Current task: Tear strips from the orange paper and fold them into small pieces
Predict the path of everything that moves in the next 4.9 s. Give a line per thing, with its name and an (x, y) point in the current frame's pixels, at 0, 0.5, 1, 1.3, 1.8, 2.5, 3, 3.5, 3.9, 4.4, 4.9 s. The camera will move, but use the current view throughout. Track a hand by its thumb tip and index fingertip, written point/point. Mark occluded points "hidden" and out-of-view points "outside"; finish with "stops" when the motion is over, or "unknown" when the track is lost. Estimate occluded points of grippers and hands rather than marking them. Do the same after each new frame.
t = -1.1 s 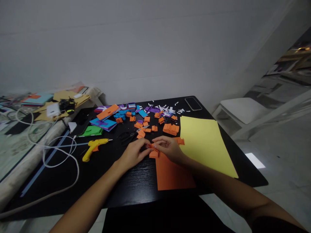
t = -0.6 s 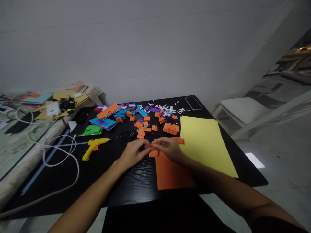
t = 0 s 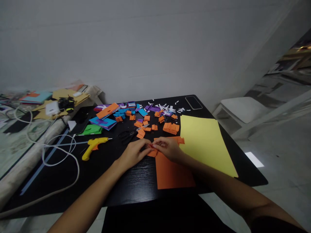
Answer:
left hand: (151, 149)/(152, 146) (151, 148)/(152, 144) (152, 148)/(152, 144) (152, 148)/(152, 143) (152, 148)/(153, 145) (150, 147)/(153, 144) (151, 148)/(154, 143) (150, 141)/(151, 142) (154, 144)/(152, 145) (149, 141)/(150, 141) (148, 145)/(150, 142)
right hand: (152, 146)/(151, 146) (151, 145)/(153, 146) (153, 145)/(153, 147) (154, 144)/(153, 147) (153, 144)/(152, 148) (153, 145)/(153, 148) (154, 145)/(153, 147) (154, 143)/(154, 145) (155, 144)/(154, 147) (152, 145)/(153, 144) (154, 144)/(151, 139)

